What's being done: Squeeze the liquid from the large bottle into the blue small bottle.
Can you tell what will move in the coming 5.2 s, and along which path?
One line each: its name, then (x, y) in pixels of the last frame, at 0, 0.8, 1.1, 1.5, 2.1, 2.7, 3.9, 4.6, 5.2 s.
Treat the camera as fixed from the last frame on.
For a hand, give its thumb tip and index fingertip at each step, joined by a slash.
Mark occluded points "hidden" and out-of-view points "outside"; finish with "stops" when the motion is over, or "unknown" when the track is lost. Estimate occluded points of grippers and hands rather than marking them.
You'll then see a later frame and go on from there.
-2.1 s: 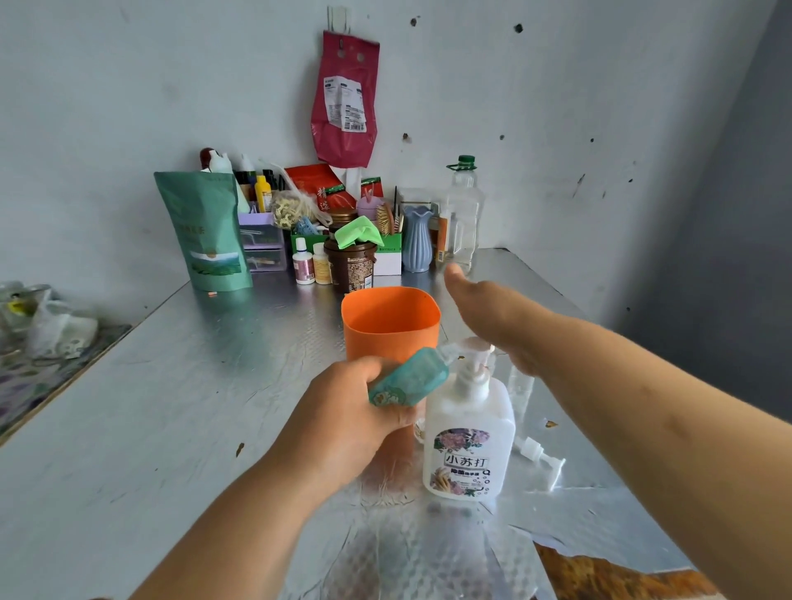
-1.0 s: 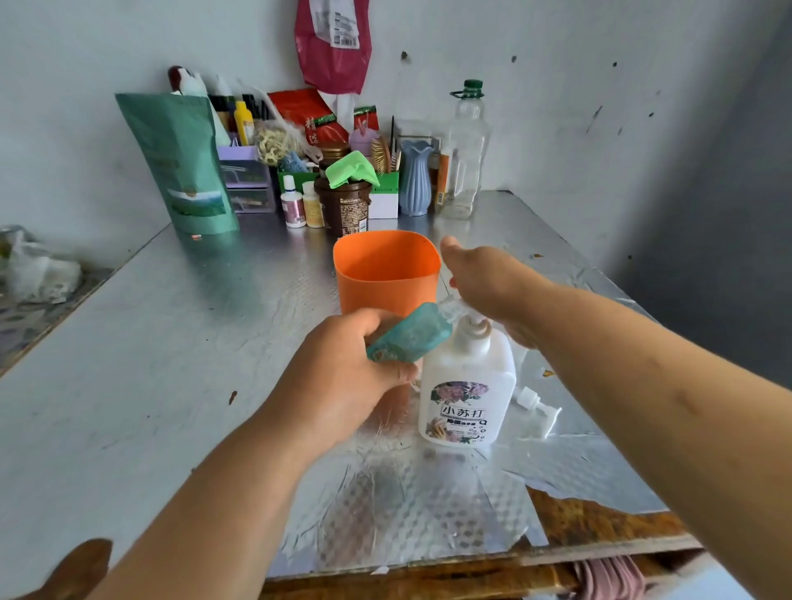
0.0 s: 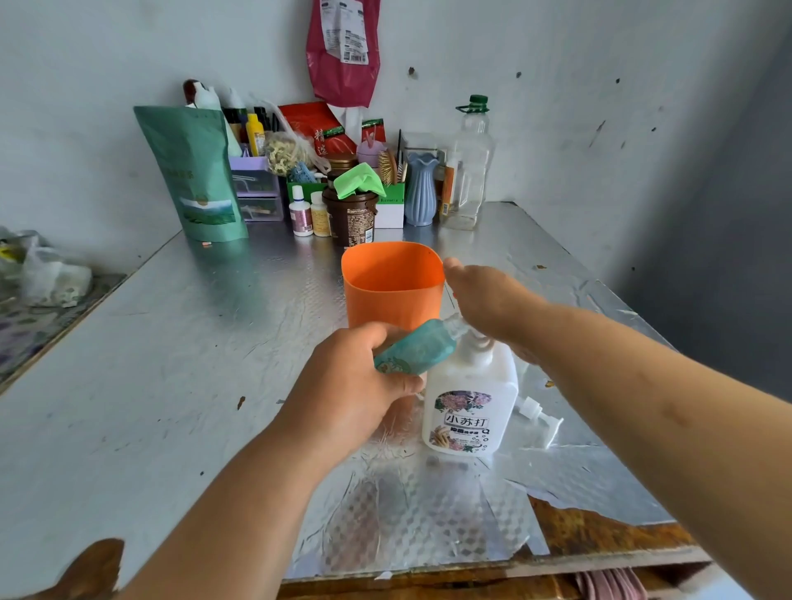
right hand: (470, 271)/(461, 281) (445, 250)/(449, 279) (456, 260)/(456, 290) (444, 241)/(453, 268) (449, 241)/(454, 272) (460, 267)/(456, 290) (446, 246)/(458, 267) (471, 284)/(461, 278) (446, 242)/(457, 268)

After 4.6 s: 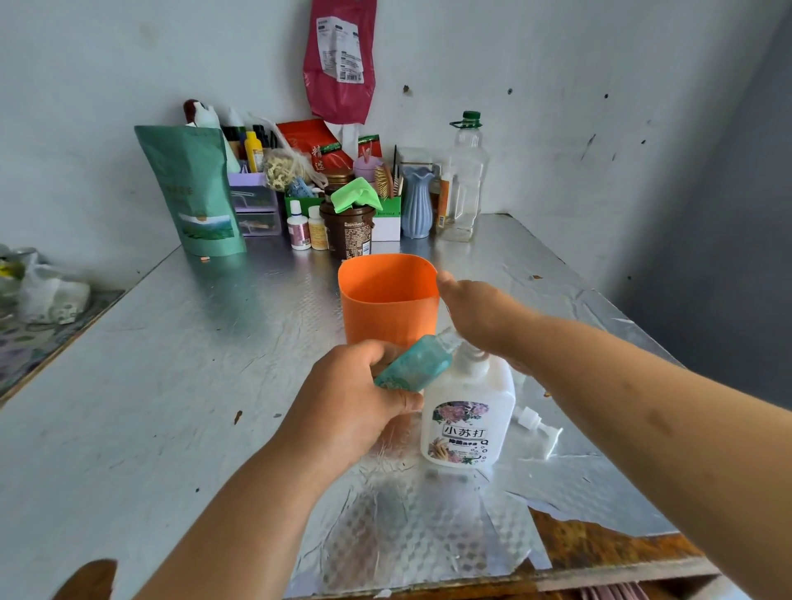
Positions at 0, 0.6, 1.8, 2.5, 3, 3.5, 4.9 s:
right hand: (467, 295)/(457, 289) (440, 253)/(453, 279) (466, 275)/(464, 276) (438, 262)/(447, 274) (441, 259)/(449, 283) (444, 260)/(448, 269) (459, 284)/(453, 301)

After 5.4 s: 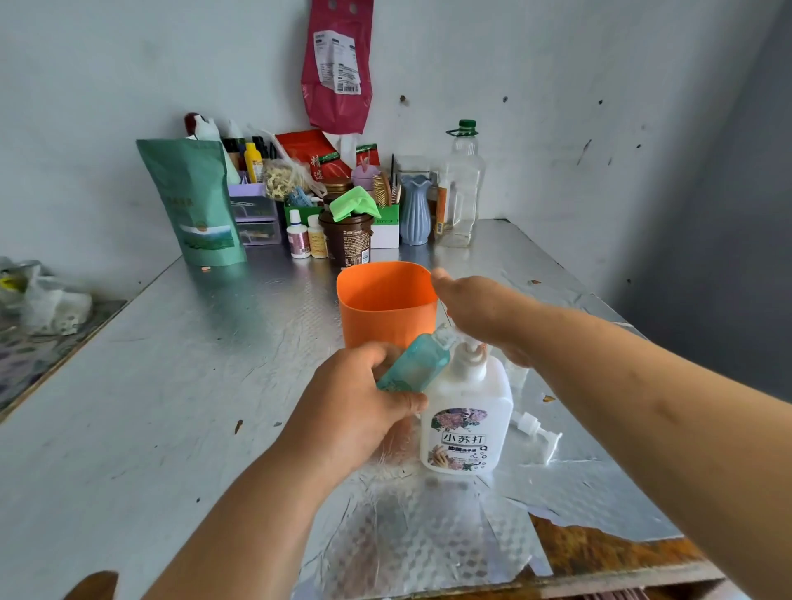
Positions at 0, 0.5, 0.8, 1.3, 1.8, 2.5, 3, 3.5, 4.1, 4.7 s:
small blue bottle: (416, 364) (416, 374) (416, 365) (417, 372) (418, 365) (417, 373) (414, 369) (409, 374) (407, 371) (382, 390)
left hand: (425, 398)/(419, 368) (428, 409)/(422, 375) (430, 400)/(421, 371) (429, 408)/(423, 371) (433, 399)/(422, 373) (427, 406)/(421, 377) (430, 404)/(420, 375) (425, 408)/(416, 373) (421, 403)/(413, 368) (402, 417)/(388, 386)
right hand: (435, 268)/(446, 288) (453, 286)/(449, 306) (435, 262)/(448, 275) (461, 295)/(453, 298) (440, 266)/(446, 293) (441, 265)/(445, 301) (449, 250)/(447, 288) (453, 248)/(447, 286) (457, 244)/(451, 285) (570, 281)/(533, 295)

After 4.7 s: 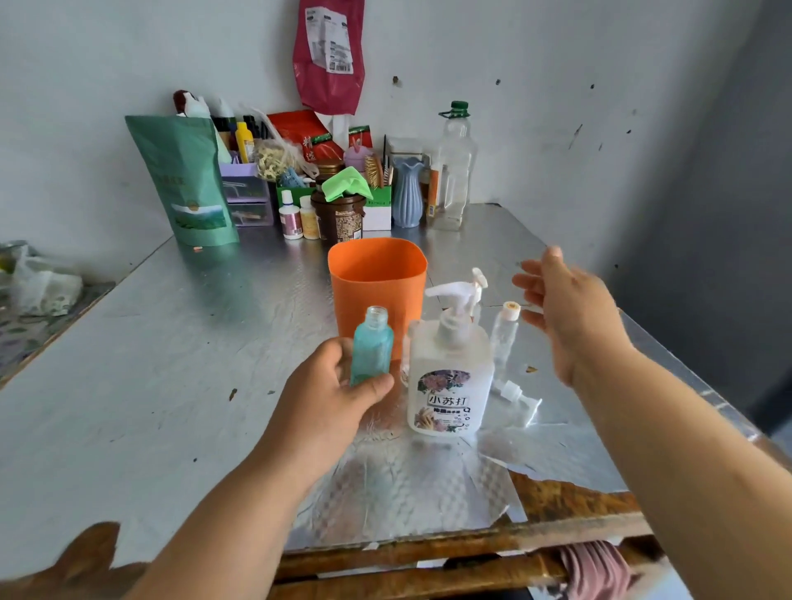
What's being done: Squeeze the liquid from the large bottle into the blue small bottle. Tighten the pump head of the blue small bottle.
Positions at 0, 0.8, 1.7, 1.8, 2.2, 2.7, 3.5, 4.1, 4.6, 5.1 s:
small blue bottle: (371, 354) (371, 423) (322, 406) (312, 410) (301, 418) (300, 411) (307, 407) stops
small white pump head: (520, 400) (523, 377) (410, 227) (364, 263) (301, 370) (290, 363) (302, 354) (300, 353) (311, 359) (312, 360)
left hand: (390, 378)/(377, 350) (387, 443)/(371, 407) (340, 414)/(319, 377) (329, 417)/(310, 383) (319, 425)/(302, 392) (325, 415)/(314, 393) (335, 415)/(324, 395) (335, 415)/(324, 397) (337, 418)/(326, 397) (338, 417)/(329, 402)
right hand: (550, 251)/(517, 267) (519, 377)/(522, 362) (421, 236)/(421, 210) (379, 267)/(371, 242) (316, 358)/(278, 347) (286, 383)/(288, 372) (293, 378)/(309, 363) (291, 379)/(318, 362) (296, 376)/(322, 360) (289, 381)/(296, 365)

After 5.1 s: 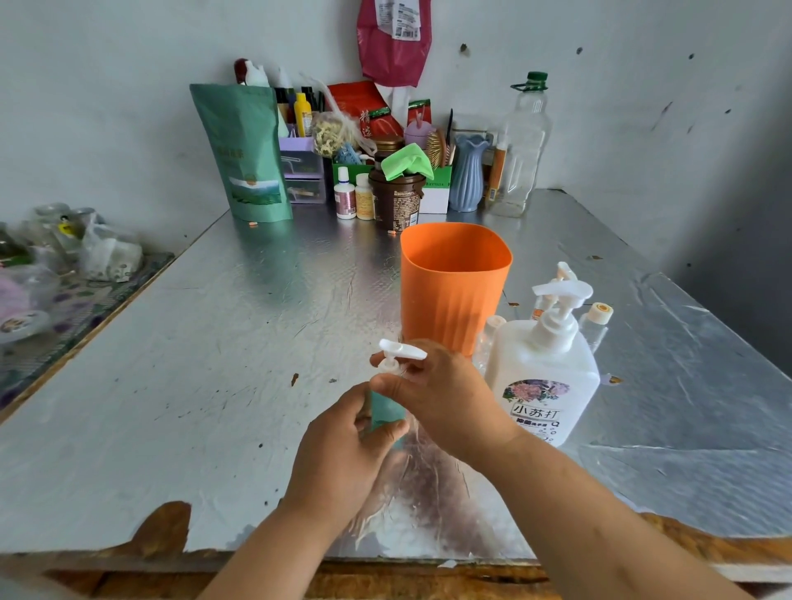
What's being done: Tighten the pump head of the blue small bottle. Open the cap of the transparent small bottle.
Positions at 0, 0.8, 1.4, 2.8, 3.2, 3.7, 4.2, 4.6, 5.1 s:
small blue bottle: (387, 409) (373, 399) (355, 357) (363, 358) stops
small white pump head: (395, 356) (380, 351) (353, 312) (360, 313) stops
small transparent bottle: (486, 348) (486, 348) hidden (488, 350) (517, 418) (506, 429) (502, 419) (498, 414) (496, 410)
small white bottle cap: (495, 325) (495, 325) hidden (493, 325) (533, 392) (524, 403) (522, 386) (518, 385) (520, 378)
left hand: (410, 417)/(403, 400) (398, 404)/(377, 387) (374, 367)/(351, 349) (511, 349)/(474, 338) (551, 426)/(518, 383) (536, 435)/(512, 400) (527, 430)/(500, 390) (522, 425)/(492, 379) (516, 425)/(489, 378)
right hand: (365, 375)/(370, 357) (384, 384)/(399, 347) (522, 407)/(598, 325) (644, 399)/(754, 359) (527, 393)/(552, 369) (500, 399)/(513, 359) (500, 389)/(506, 335) (509, 378)/(489, 347) (516, 375)/(495, 354)

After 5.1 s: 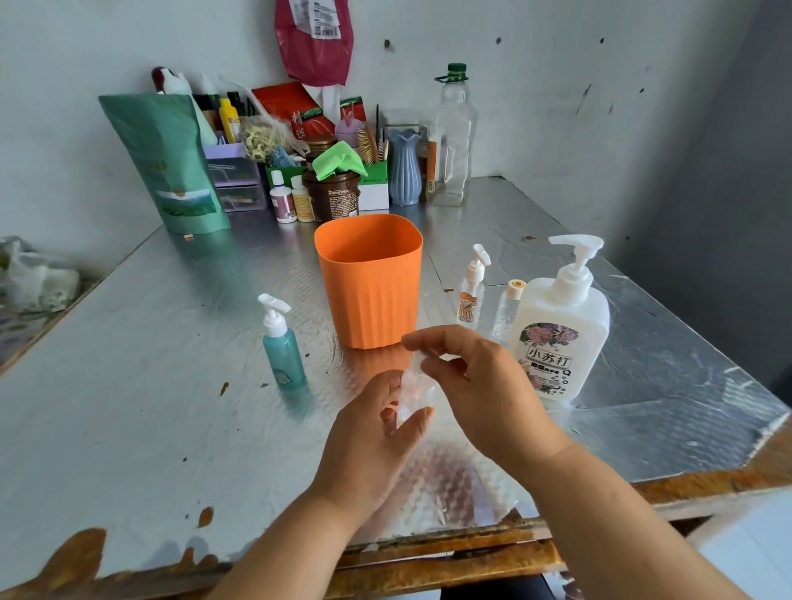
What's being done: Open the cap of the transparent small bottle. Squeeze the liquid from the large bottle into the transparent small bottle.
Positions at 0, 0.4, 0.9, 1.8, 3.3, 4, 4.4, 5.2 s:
large white pump bottle: (557, 334) (557, 334) (557, 334) (547, 333) (482, 349) stops
small transparent bottle: (415, 393) (401, 383) (404, 386) (404, 386) (435, 295) (439, 290) (435, 297) (436, 298)
small white bottle cap: (420, 359) (454, 381) (456, 394) (446, 406) stops
left hand: (433, 405)/(411, 363) (424, 395)/(397, 367) (423, 397)/(399, 370) (425, 399)/(403, 370) (450, 309)/(438, 274) (445, 308)/(437, 270) (445, 311)/(434, 274) (445, 314)/(435, 280)
right hand: (424, 356)/(401, 339) (447, 380)/(438, 359) (453, 393)/(447, 362) (510, 315)/(570, 277) (482, 255)/(471, 262) (481, 239)/(469, 250) (479, 240)/(462, 252) (474, 246)/(461, 255)

